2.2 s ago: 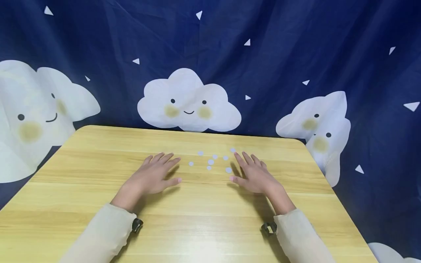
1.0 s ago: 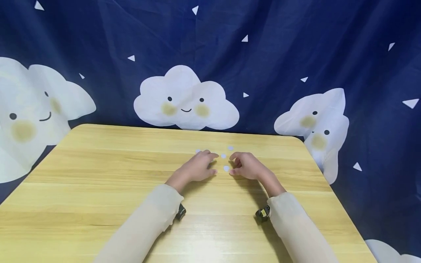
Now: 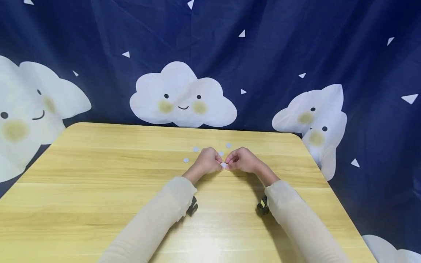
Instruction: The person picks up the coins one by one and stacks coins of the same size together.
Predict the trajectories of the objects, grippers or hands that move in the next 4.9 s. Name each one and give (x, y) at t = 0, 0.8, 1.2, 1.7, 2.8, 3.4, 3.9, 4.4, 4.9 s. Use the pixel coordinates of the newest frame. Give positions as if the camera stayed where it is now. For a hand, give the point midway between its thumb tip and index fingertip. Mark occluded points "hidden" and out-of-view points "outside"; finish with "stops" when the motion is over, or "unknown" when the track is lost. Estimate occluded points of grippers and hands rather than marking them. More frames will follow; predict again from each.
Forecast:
large silver coin: (224, 166) (223, 166) (223, 169) (222, 174) (220, 182) stops
left hand: (221, 168) (222, 168) (221, 172) (220, 177) (217, 185) stops
right hand: (226, 167) (225, 168) (224, 171) (224, 176) (222, 184) stops

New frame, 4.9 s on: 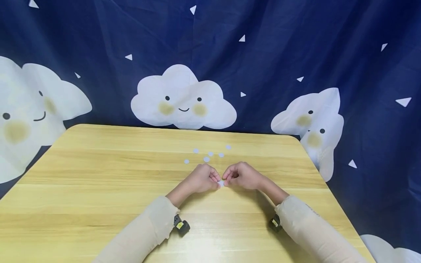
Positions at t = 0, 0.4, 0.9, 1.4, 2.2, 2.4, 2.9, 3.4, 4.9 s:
large silver coin: (228, 147) (228, 147) (228, 147) (228, 147) (228, 147) (227, 147) (226, 149) (227, 155) (223, 184)
right hand: (224, 183) (226, 168) (230, 149) (230, 146) (227, 149) (227, 148) (227, 148) (228, 154) (224, 184)

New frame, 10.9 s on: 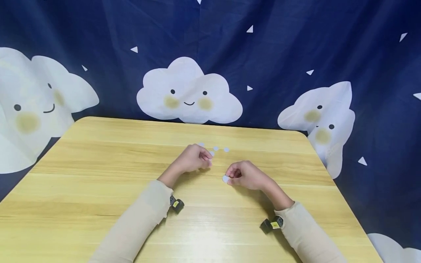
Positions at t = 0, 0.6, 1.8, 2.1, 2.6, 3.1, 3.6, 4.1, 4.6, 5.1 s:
large silver coin: (212, 153) (212, 153) (211, 154) (211, 154) (213, 156) (211, 153) (212, 156) (217, 165) (221, 173) (225, 177)
left hand: (210, 163) (206, 152) (210, 156) (211, 155) (211, 155) (210, 153) (211, 155) (215, 163) (220, 172) (222, 177)

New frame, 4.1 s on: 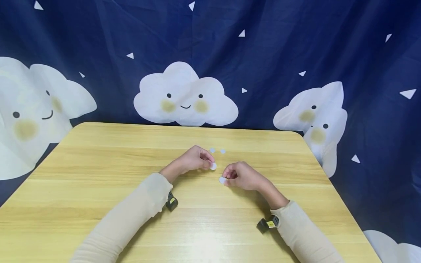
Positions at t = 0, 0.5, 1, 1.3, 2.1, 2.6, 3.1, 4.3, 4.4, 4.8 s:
large silver coin: (213, 167) (218, 174) (221, 178) stops
left hand: (211, 164) (216, 173) (219, 178) (218, 179) stops

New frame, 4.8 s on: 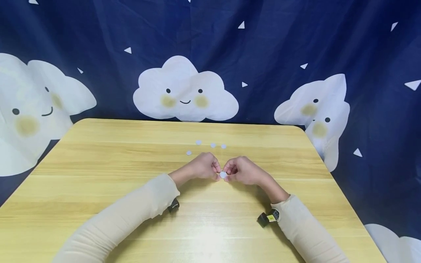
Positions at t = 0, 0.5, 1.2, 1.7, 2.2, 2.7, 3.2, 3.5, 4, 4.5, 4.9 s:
large silver coin: (199, 142) (199, 142) (199, 142) (199, 142) (198, 141) (197, 142) (200, 142) (203, 148) (209, 160) (217, 169) (222, 174)
left hand: (218, 178) (202, 150) (195, 143) (197, 143) (196, 143) (195, 141) (196, 142) (199, 148) (206, 160) (213, 169) (218, 174)

